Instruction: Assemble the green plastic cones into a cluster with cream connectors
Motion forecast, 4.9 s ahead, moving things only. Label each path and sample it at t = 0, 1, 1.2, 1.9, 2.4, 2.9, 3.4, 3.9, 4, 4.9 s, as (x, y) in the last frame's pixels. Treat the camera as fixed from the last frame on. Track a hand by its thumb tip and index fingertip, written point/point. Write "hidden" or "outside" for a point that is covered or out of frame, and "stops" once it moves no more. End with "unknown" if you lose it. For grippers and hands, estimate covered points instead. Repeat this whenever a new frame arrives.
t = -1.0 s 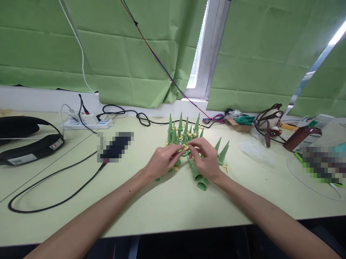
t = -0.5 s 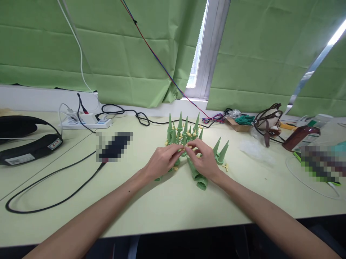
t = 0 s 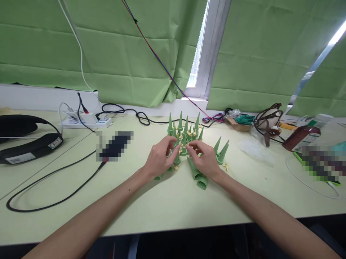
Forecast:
green plastic cone: hidden (178, 152) (175, 142) (175, 142) (176, 142) (178, 147) (182, 150) (185, 146) (186, 148) (184, 149)
left hand: (179, 148)/(177, 144) (182, 156)/(173, 161) (182, 148)/(173, 155) (183, 148)/(175, 155) (184, 149)/(176, 155) (185, 152)/(183, 153) (185, 155)/(186, 150) (182, 146)/(178, 154) (182, 145)/(178, 158) (187, 152)/(182, 147)
right hand: (188, 147)/(187, 149) (188, 145)/(188, 148) (188, 146)/(187, 149) (186, 149)/(185, 154) (186, 149)/(185, 155) (187, 148)/(188, 156) (187, 146)/(189, 154) (193, 142)/(192, 149) (193, 142)/(192, 148) (191, 144)/(190, 150)

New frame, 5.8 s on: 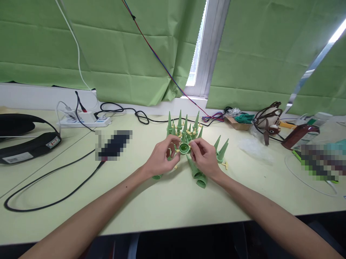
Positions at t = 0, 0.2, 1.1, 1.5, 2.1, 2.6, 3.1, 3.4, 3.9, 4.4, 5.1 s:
left hand: (180, 154)/(181, 145) (177, 142)/(176, 153) (185, 152)/(179, 154) (186, 153)/(179, 152) (182, 150)/(183, 145) (181, 144)/(178, 154) (182, 145)/(172, 156) (186, 152)/(177, 154) (182, 153)/(186, 147) (178, 150)/(180, 149) (184, 146)/(181, 151)

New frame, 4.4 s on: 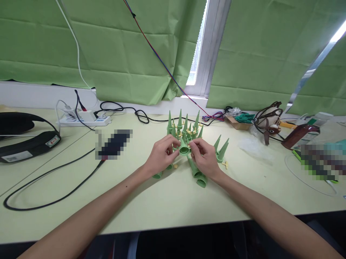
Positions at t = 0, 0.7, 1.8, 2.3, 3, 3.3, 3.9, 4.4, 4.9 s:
left hand: (178, 150)/(180, 148) (184, 146)/(181, 151) (180, 150)/(181, 146) (183, 143)/(178, 154) (185, 152)/(182, 146) (180, 153)/(184, 149) (179, 145)/(177, 149) (183, 143)/(176, 155) (187, 149)/(181, 149)

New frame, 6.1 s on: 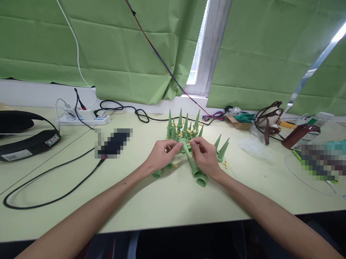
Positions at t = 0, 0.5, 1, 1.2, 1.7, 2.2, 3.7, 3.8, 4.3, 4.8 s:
left hand: (183, 143)/(177, 155) (185, 149)/(180, 149) (184, 153)/(183, 142) (182, 153)/(184, 144) (179, 150)/(181, 141) (179, 139)/(171, 154) (184, 150)/(185, 144) (183, 149)/(184, 143) (182, 142)/(180, 156) (185, 144)/(174, 156)

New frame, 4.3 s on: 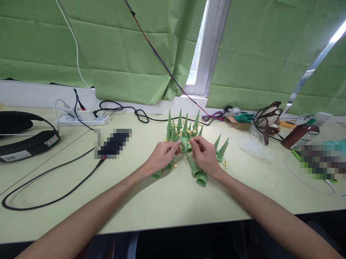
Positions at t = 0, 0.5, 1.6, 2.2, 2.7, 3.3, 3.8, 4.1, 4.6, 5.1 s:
green plastic cone: (184, 144) (183, 151) (181, 150) (182, 146) (182, 146) (182, 145) (182, 146) (185, 144) (185, 150) (184, 148)
left hand: (182, 142)/(180, 156) (185, 145)/(173, 156) (178, 153)/(183, 149) (180, 140)/(173, 153) (186, 148)/(179, 153) (184, 152)/(180, 152) (184, 151)/(185, 143) (180, 142)/(178, 147) (183, 143)/(177, 156) (187, 150)/(181, 148)

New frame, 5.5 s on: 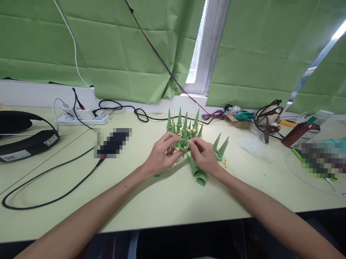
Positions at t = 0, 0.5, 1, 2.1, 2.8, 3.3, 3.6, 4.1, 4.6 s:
left hand: (184, 151)/(184, 145) (179, 149)/(182, 141) (179, 140)/(177, 146) (182, 142)/(174, 155) (184, 149)/(181, 152) (183, 151)/(187, 147) (182, 151)/(187, 148) (181, 152)/(190, 147) (183, 151)/(186, 150)

